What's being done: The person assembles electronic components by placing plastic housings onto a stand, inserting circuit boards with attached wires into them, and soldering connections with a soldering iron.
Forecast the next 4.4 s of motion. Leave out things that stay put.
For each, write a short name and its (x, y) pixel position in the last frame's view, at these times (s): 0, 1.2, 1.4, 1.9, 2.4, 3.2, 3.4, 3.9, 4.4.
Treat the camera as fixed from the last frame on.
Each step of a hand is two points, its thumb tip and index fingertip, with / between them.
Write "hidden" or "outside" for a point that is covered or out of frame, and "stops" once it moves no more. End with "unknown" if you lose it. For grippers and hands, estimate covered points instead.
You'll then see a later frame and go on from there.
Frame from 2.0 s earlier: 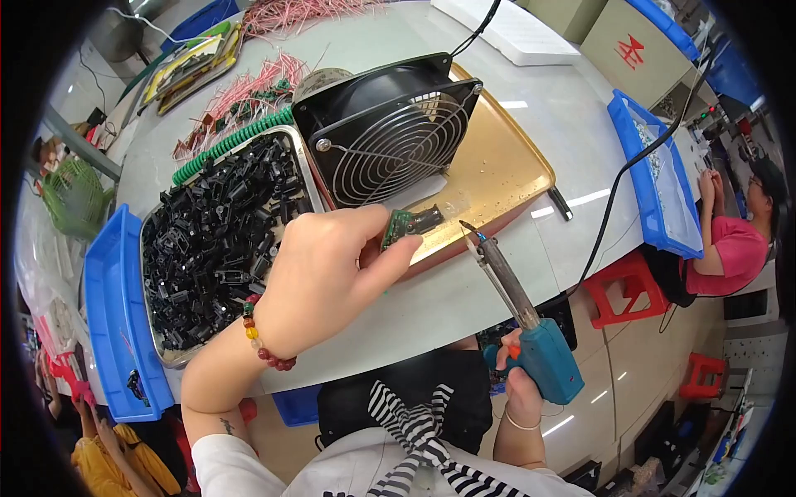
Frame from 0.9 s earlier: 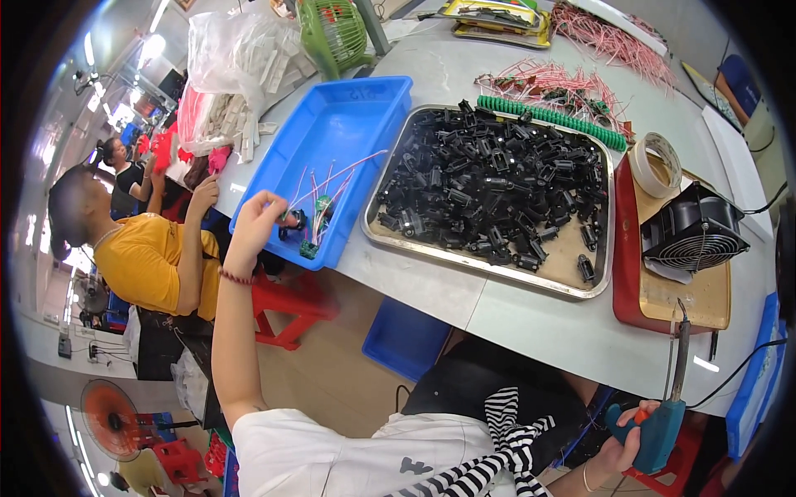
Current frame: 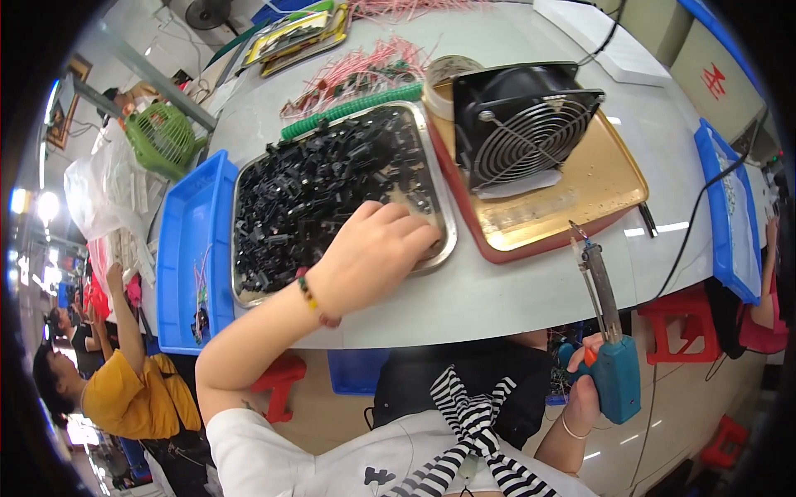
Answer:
teal soldering gun: (614, 348) (630, 344) (630, 341) (629, 342) (627, 348) (629, 344) (626, 348) stops
black plastic housing: (432, 247) (493, 218) (495, 217) (494, 219) (499, 214) (497, 220) stops
black plastic housing: hidden hidden hidden hidden hidden (417, 200) (413, 212) (417, 215) (538, 207)
left hand: (413, 253)/(430, 234) (475, 224)/(487, 215) (480, 226)/(486, 216) (441, 225)/(445, 210) (483, 225)/(482, 212) (401, 209)/(408, 196) (400, 220)/(408, 205) (405, 234)/(414, 219) (520, 216)/(536, 200)
right hand: (584, 379)/(590, 342) (599, 373)/(609, 337) (597, 371)/(608, 332) (595, 372)/(609, 334) (598, 372)/(606, 342) (602, 369)/(605, 341) (594, 372)/(603, 343) (591, 378)/(605, 341) (596, 376)/(599, 347)

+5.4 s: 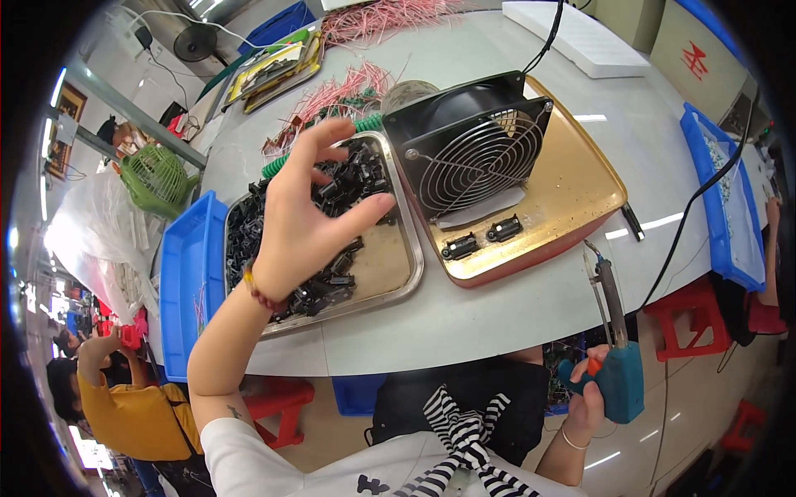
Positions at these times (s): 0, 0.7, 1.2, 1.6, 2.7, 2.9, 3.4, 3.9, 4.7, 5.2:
teal soldering gun: (622, 352) (624, 349) (626, 347) (626, 340) (625, 343) (624, 345) (623, 349) (619, 348) (586, 359) (562, 362)
green circuit board with wires: hidden hidden hidden (273, 174) (365, 292) (376, 288) (409, 274) (433, 245) (416, 251) (408, 251)
left hand: (389, 208)/(353, 131) (451, 198)/(443, 137) (300, 138)/(284, 110) (271, 173)/(273, 176) (370, 298)/(359, 296) (412, 274)/(385, 262) (415, 288)/(388, 284) (446, 267)/(453, 266) (443, 257)/(437, 252) (436, 239)/(426, 245)

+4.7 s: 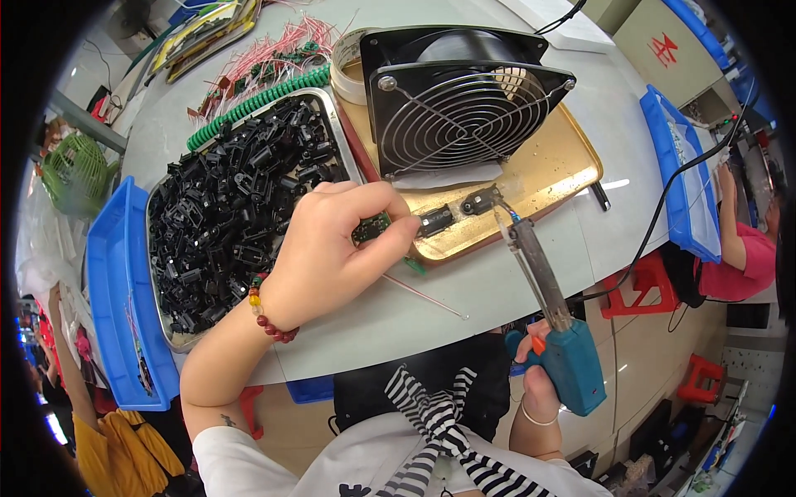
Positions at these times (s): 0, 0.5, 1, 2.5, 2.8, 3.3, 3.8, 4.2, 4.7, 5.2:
teal soldering gun: (565, 333) (538, 336) (531, 334) (549, 330) (552, 329) (550, 333) (520, 340) (529, 343) (527, 338) (537, 332)
green circuit board with wires: (371, 227) (363, 228) (366, 229) (367, 227) (368, 225) (364, 216) (360, 206) (356, 199) stops
left hand: (404, 232)/(396, 227) (397, 212)/(385, 219) (400, 218)/(384, 221) (400, 218)/(385, 224) (399, 215)/(389, 218) (406, 245)/(409, 228) (367, 234)/(370, 224) (374, 227)/(373, 220) (369, 228)/(373, 224) (372, 228)/(375, 226)
right hand: (532, 368)/(534, 332) (504, 367)/(515, 344) (502, 366)/(513, 342) (517, 366)/(516, 340) (519, 364)/(520, 333) (512, 368)/(518, 337) (503, 375)/(509, 341) (499, 372)/(510, 343) (496, 373)/(510, 342) (505, 365)/(507, 347)

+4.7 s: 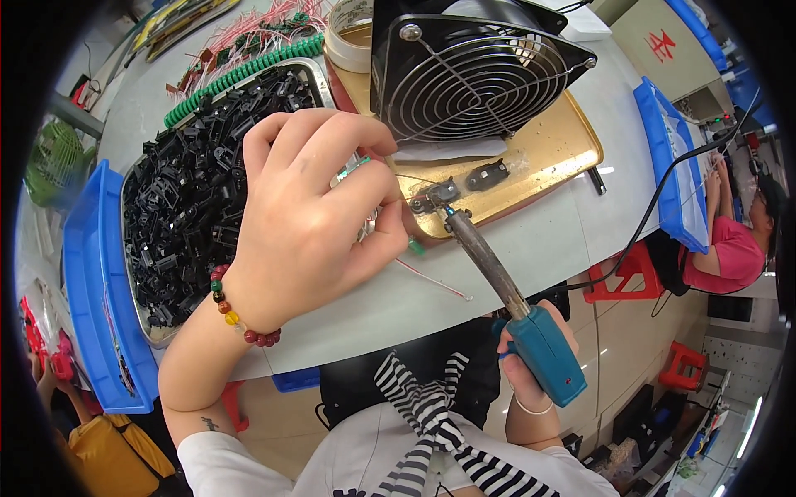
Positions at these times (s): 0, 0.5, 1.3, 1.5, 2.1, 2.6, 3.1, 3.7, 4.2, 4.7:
teal soldering gun: (527, 322) (536, 315) (560, 317) (560, 317) (562, 319) (580, 307) (574, 280) (571, 300) (589, 317) (587, 302)
black plastic housing: (435, 196) (435, 196) (435, 196) (435, 196) (435, 196) (273, 197) (91, 308) hidden hidden hidden
green circuit board with wires: (353, 169) (355, 170) (356, 173) (357, 174) (361, 176) (139, 185) (83, 342) hidden hidden hidden
right hand: (496, 359)/(509, 326) (504, 350)/(506, 331) (528, 362)/(527, 314) (528, 362)/(529, 313) (530, 361)/(530, 313) (546, 353)/(549, 302) (548, 327)/(546, 282) (541, 345)/(545, 298) (558, 353)/(565, 314) (559, 342)/(565, 304)

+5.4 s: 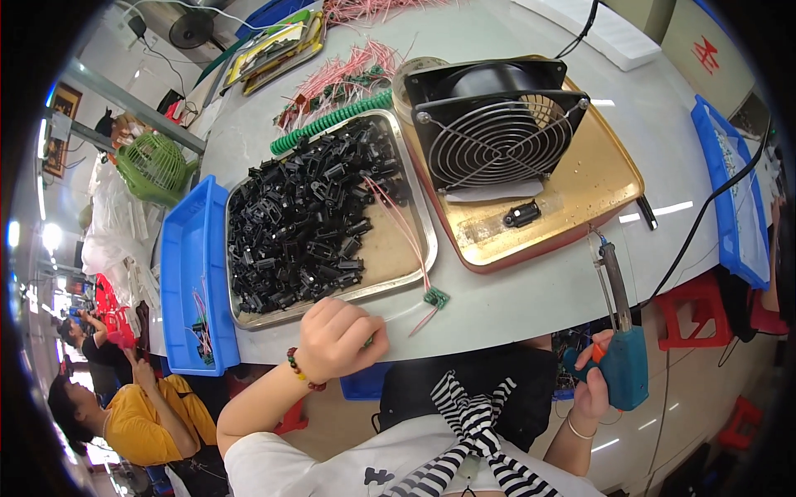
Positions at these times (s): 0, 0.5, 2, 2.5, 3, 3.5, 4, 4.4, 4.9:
teal soldering gun: (626, 335) (627, 348) (637, 346) (625, 339) (601, 333) (599, 331) (605, 324) (612, 326) (615, 326)
green circuit board with wires: (435, 297) (431, 292) (469, 225) (472, 219) stops
left hand: (368, 325)/(369, 328) (429, 302)/(428, 280) (491, 235)/(488, 235) (493, 209)/(484, 207) (487, 209)/(480, 208) stops
right hand: (591, 373)/(605, 334) (590, 383)/(607, 344) (595, 378)/(610, 340) (584, 373)/(600, 332) (565, 360)/(572, 344) (565, 358)/(571, 350) (570, 359)/(580, 330) (574, 364)/(591, 323) (574, 367)/(595, 322)

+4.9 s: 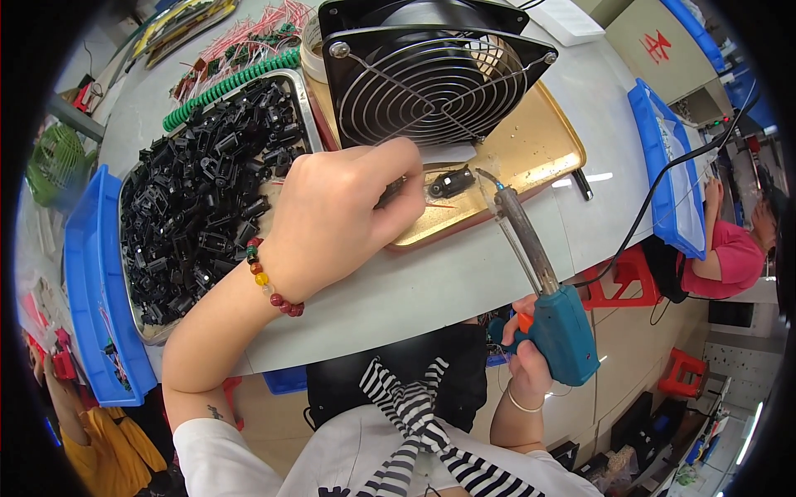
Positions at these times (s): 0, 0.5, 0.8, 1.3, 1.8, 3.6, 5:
teal soldering gun: (556, 299) (559, 302) (559, 302) (560, 303) (549, 300) (550, 305) (546, 315)
right hand: (516, 346)/(532, 295) (522, 350)/(530, 302) (522, 350)/(529, 302) (524, 351)/(528, 303) (512, 343)/(524, 297) (510, 347)/(531, 296) (513, 346)/(514, 317)

